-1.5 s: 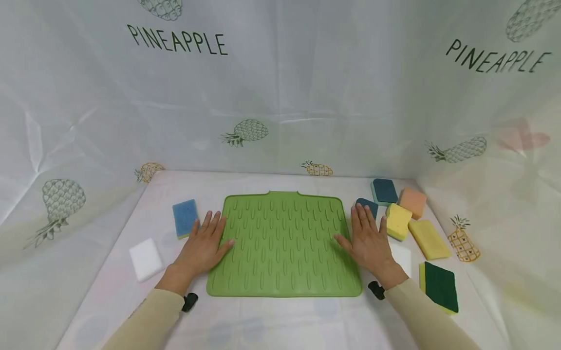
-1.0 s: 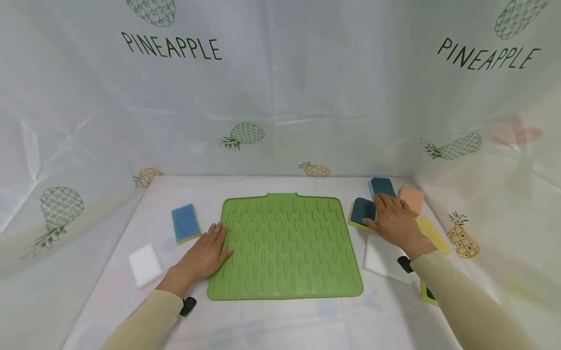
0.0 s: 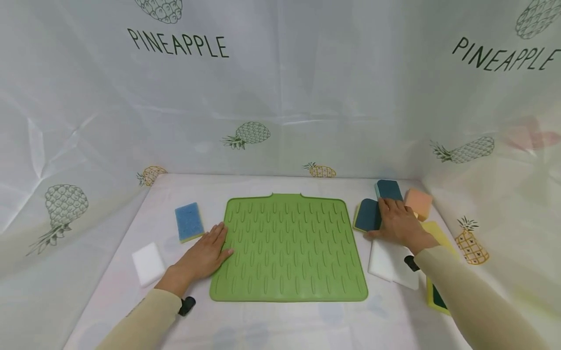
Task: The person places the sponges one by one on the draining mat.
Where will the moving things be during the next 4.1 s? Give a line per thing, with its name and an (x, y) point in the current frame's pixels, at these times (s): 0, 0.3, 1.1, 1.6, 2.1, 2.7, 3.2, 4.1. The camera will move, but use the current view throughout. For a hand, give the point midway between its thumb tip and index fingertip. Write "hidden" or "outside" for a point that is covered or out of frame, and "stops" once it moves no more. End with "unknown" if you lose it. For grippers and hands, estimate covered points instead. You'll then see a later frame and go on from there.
dark blue and yellow sponge: (368, 215) (358, 203) (274, 206) (243, 213) stops
right hand: (378, 218) (368, 206) (279, 207) (246, 214) (243, 213) (243, 213) (245, 210) (370, 191)

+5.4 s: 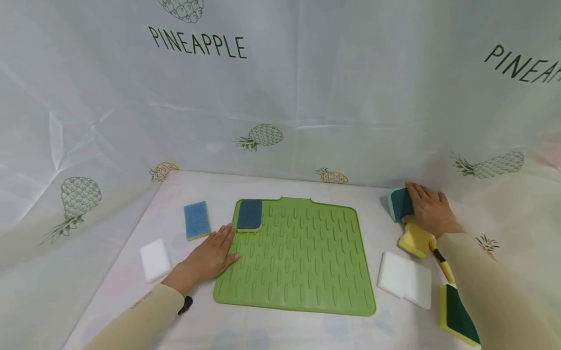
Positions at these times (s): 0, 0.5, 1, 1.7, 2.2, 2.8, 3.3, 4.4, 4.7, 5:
dark blue and teal sponge: (401, 203) (398, 203) (394, 202) (396, 202) (383, 198) (333, 203) (289, 212) (276, 215) stops
right hand: (411, 202) (408, 203) (406, 203) (408, 207) (397, 203) (343, 207) (295, 214) (279, 215) stops

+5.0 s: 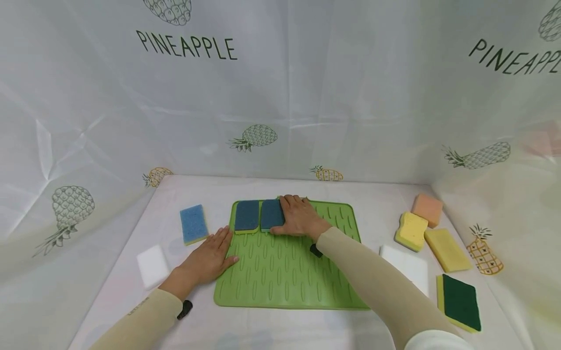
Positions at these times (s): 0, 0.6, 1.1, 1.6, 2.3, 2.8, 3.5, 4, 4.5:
yellow contoured sponge: (411, 230) (411, 230) (411, 230) (411, 232) (414, 230) (413, 227) (389, 214) (359, 209) (324, 211)
right hand: (275, 215) (294, 209) (365, 206) (425, 227) (427, 235) (423, 232) (400, 216) (367, 210) (329, 211)

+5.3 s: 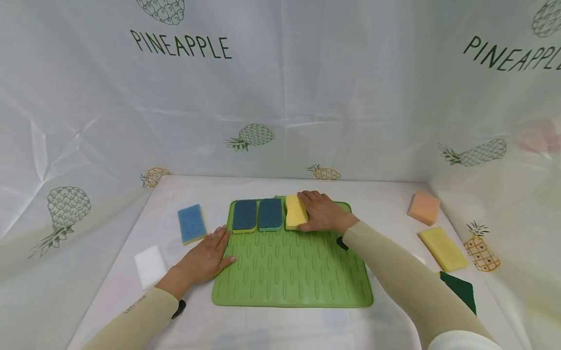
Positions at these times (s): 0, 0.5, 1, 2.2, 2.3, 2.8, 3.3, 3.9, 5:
orange sponge: (423, 207) (423, 207) (423, 207) (423, 207) (423, 207) (423, 207) (425, 207) (425, 207) (375, 199)
right hand: (298, 211) (295, 213) (295, 212) (341, 197) (357, 196) (433, 208) (439, 209) (435, 212) (382, 202)

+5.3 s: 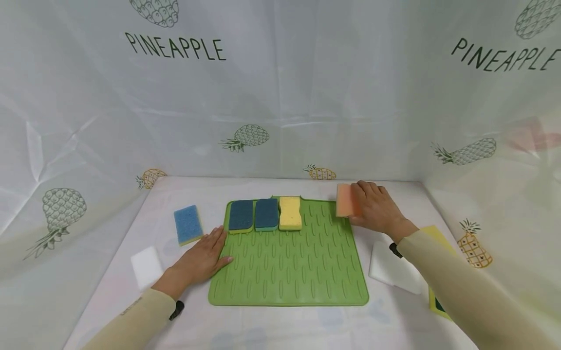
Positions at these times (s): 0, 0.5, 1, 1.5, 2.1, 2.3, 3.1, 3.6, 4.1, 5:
orange sponge: (349, 200) (323, 207) (316, 211) stops
right hand: (355, 203) (329, 207) (320, 211) (318, 212) (317, 212) (317, 213) (347, 210) (381, 231) (392, 260) (390, 257)

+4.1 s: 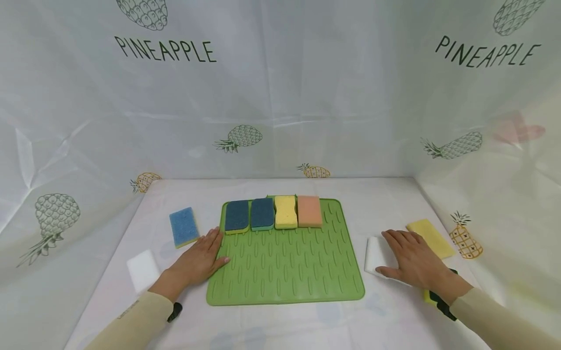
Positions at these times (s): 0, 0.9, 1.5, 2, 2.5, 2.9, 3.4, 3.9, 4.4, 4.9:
white sponge: (377, 256) (374, 248) (366, 229) (343, 213) (334, 212) stops
right hand: (385, 254) (384, 252) (375, 233) (349, 215) (340, 213) (336, 213) (335, 212) (336, 211) (351, 210) (389, 239)

